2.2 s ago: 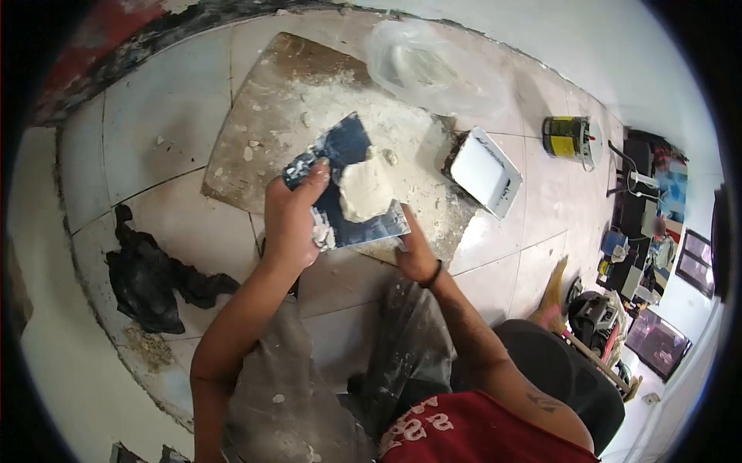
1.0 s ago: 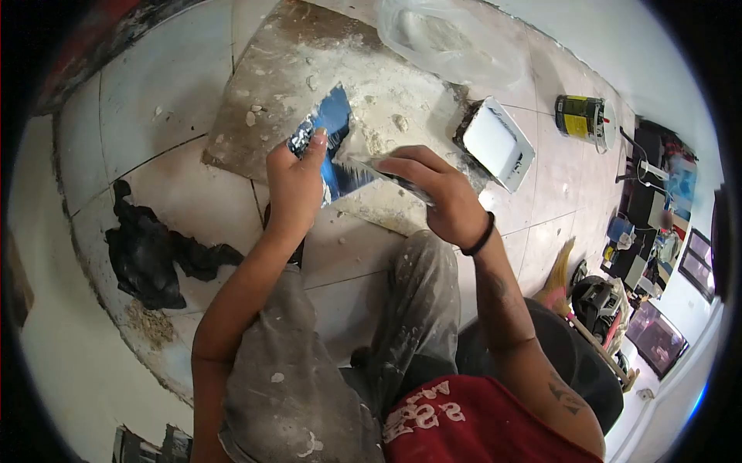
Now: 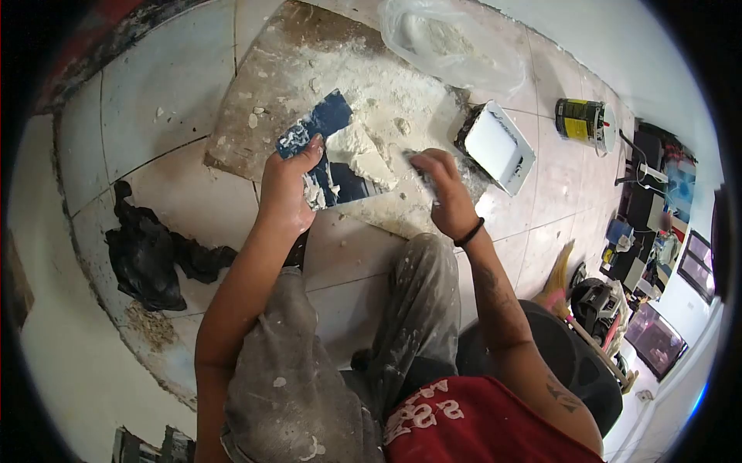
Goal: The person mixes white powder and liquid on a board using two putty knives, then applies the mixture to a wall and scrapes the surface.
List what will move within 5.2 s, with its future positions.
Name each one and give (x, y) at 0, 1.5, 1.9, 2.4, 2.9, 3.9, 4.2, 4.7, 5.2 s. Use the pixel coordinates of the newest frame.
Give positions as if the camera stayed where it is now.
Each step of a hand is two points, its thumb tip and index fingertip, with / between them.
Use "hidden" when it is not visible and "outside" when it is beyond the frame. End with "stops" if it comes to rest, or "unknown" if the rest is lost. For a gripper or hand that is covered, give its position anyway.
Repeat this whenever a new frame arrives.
blue steel putty knife: (335, 153) (320, 144) (340, 158) (323, 145) (353, 164) (340, 148) (365, 157) (354, 147) (347, 149)
gray steel putty knife: (422, 176) (370, 221) (404, 200) (377, 199) (402, 193) (400, 223) (428, 185) (406, 192) (452, 187)
left hand: (321, 143)/(327, 129) (309, 136)/(312, 126) (325, 147)/(330, 135) (317, 139)/(321, 133) (348, 147)/(351, 152) (328, 130)/(335, 134) (351, 147)/(358, 135) (342, 141)/(348, 142) (327, 138)/(334, 127)
right hand: (438, 192)/(414, 160) (397, 235)/(362, 218) (417, 212)/(396, 179) (398, 219)/(366, 198) (430, 213)/(394, 185) (433, 225)/(397, 209) (438, 208)/(428, 174) (434, 220)/(400, 184) (450, 210)/(442, 180)

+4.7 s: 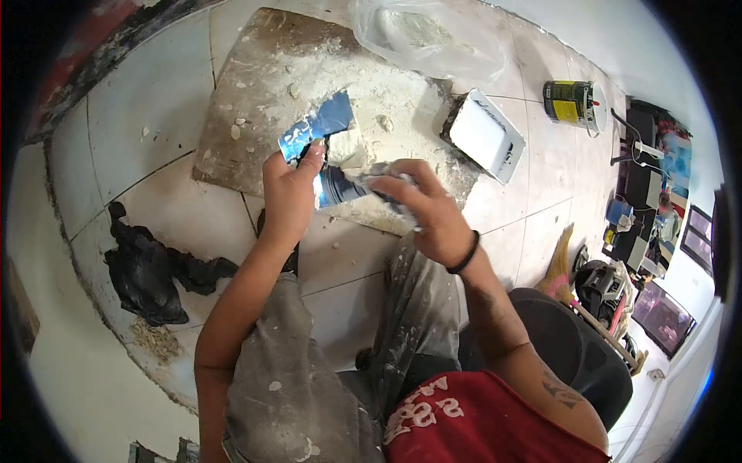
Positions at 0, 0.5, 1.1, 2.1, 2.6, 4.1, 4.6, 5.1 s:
blue steel putty knife: (329, 150) (322, 152) (346, 149) (348, 161) (355, 162) (314, 224) stops
gray steel putty knife: (385, 191) (432, 182) (392, 220) (419, 161) (375, 178) (379, 172) (379, 168) (390, 151)
left hand: (316, 145)/(323, 146) (300, 144)/(307, 132) (346, 148)/(347, 164) (343, 153)/(344, 175) (355, 159)/(354, 188) (300, 216)/(304, 223) stops
right hand: (417, 216)/(377, 184) (433, 205)/(419, 176) (397, 229)/(391, 202) (433, 179)/(428, 158) (386, 205)/(381, 179) (396, 179)/(390, 180) (400, 166)/(389, 166) (412, 161)/(399, 156)

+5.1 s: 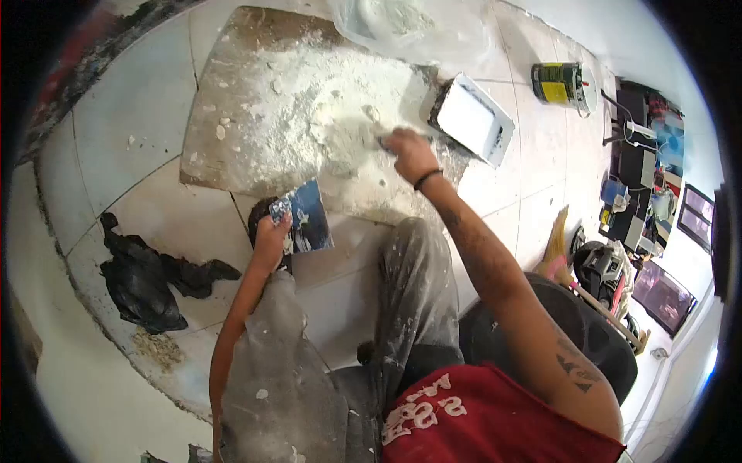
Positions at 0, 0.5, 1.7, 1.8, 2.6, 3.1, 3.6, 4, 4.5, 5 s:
blue steel putty knife: (304, 219) (303, 218) (304, 173) (306, 174) (307, 172) (331, 153) (280, 134) (271, 135) outside outside
gray steel putty knife: (377, 140) (370, 139) (416, 171) (412, 173) (425, 168) (394, 181) (426, 136) (370, 173) (525, 194) (372, 236)
left hand: (287, 212)/(290, 223) (289, 215)/(294, 218) (299, 169)/(302, 168) (299, 170)/(303, 169) (296, 167)/(303, 159) (311, 141)/(322, 130) (242, 135)/(255, 118) (228, 131)/(241, 117) outside outside
right hand: (400, 149)/(386, 145) (397, 148)/(384, 144) (424, 164)/(424, 151) (419, 166)/(422, 158) (435, 173)/(437, 151) (383, 205)/(385, 166) (425, 172)/(447, 121) (390, 189)/(379, 156) (531, 205)/(523, 181) (403, 242)/(369, 217)

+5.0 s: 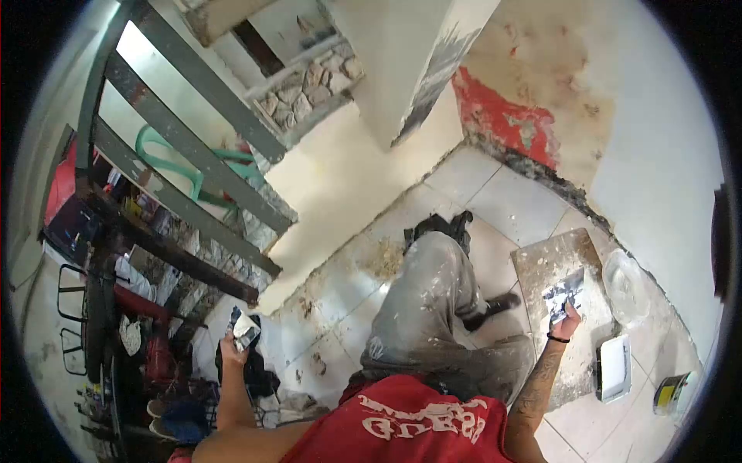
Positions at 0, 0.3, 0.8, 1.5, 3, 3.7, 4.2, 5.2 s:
blue steel putty knife: (243, 330) (275, 304) (416, 202) (307, 258) (344, 284) (350, 284) (347, 261) (348, 256)
gray steel putty knife: (565, 295) (583, 305) (498, 253) (524, 265) (370, 242) (368, 243) (378, 238) (366, 239)
left hand: (232, 327)/(239, 321) (268, 298)/(273, 293) (403, 207)/(412, 207) (298, 257)/(304, 254) (337, 280)/(343, 280) (343, 285)/(346, 285) (340, 261)/(344, 260) (339, 258)/(343, 254)
right hand: (569, 307)/(568, 290) (586, 305)/(585, 296) (505, 276)/(506, 255) (519, 272)/(526, 263) (377, 246)/(370, 237) (371, 244)/(369, 234) (380, 238)/(380, 229) (369, 236)/(370, 231)

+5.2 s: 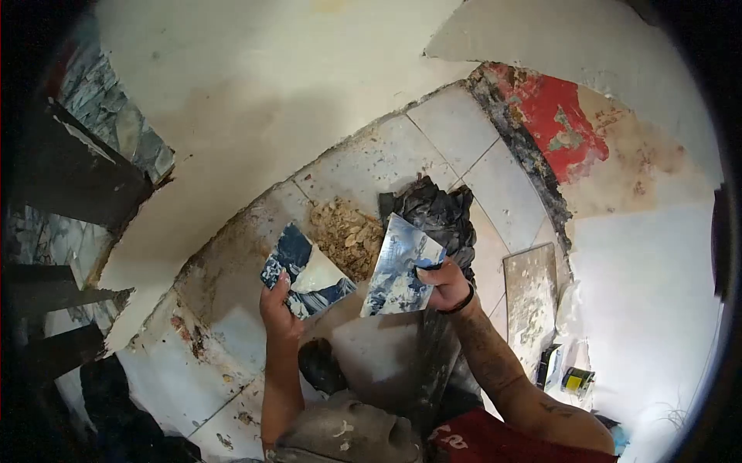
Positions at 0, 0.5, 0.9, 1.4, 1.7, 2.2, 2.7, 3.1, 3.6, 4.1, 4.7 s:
blue steel putty knife: (305, 273) (277, 271) (262, 249) (271, 265) (307, 279) (303, 278) (292, 274) (287, 269) (272, 266) (364, 352) (356, 356)
gray steel putty knife: (401, 269) (364, 226) (331, 275) (328, 285) (383, 303) (400, 291) (398, 277) (328, 300) (367, 294) (330, 197) (300, 147)
left hand: (283, 277)/(286, 261) (262, 277)/(266, 270) (251, 257)/(261, 256) (258, 269)/(269, 264) (287, 273)/(296, 262) (277, 278)/(285, 264) (268, 274)/(275, 265) (273, 276)/(287, 276) (254, 270)/(261, 258) (343, 343)/(355, 343) (346, 343)/(354, 345)
right hand: (421, 269)/(405, 242) (377, 240)/(367, 210) (350, 279)/(310, 256) (358, 291)/(316, 274) (393, 299)/(378, 276) (404, 272)/(389, 254) (396, 281)/(383, 250) (350, 309)/(317, 290) (378, 302)/(353, 282) (346, 193)/(339, 184) (303, 155)/(312, 144)

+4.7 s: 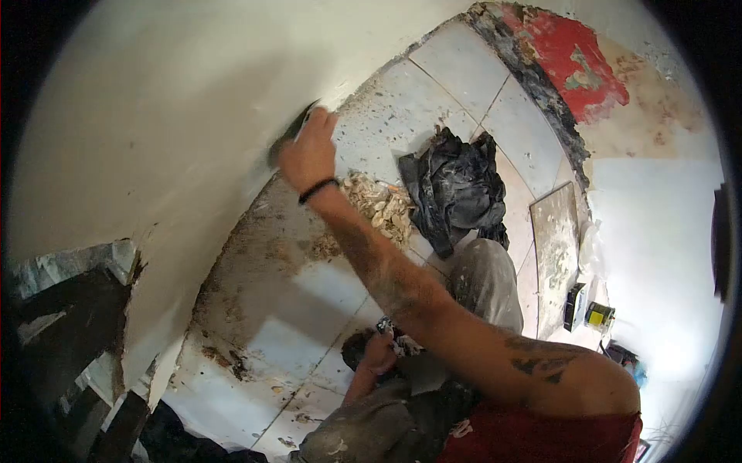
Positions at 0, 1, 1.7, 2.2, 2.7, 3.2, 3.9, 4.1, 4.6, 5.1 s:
blue steel putty knife: (401, 338) (401, 337) (402, 333) (404, 330) (405, 327) (408, 320) (403, 328) (404, 318) (350, 316) (331, 300)
gray steel putty knife: (297, 130) (320, 109) (373, 95) (282, 142) (376, 95) (255, 176) (315, 112) (258, 170) (372, 216) (416, 293)
left hand: (388, 327)/(398, 327) (391, 330)/(400, 330) (395, 332)/(401, 328) (396, 331)/(400, 324) (390, 330)/(396, 335) (395, 325)/(403, 326) (390, 326)/(400, 329) (390, 323)/(399, 324) (339, 329)/(343, 318) (300, 313)/(309, 297)
right hand: (304, 139)/(312, 122) (319, 127)/(337, 93) (359, 115)/(385, 92) (278, 168)/(298, 128) (363, 110)/(385, 91) (255, 202)/(272, 161) (310, 125)/(336, 98) (255, 196)/(275, 161) (394, 245)/(385, 236) (429, 307)/(418, 286)

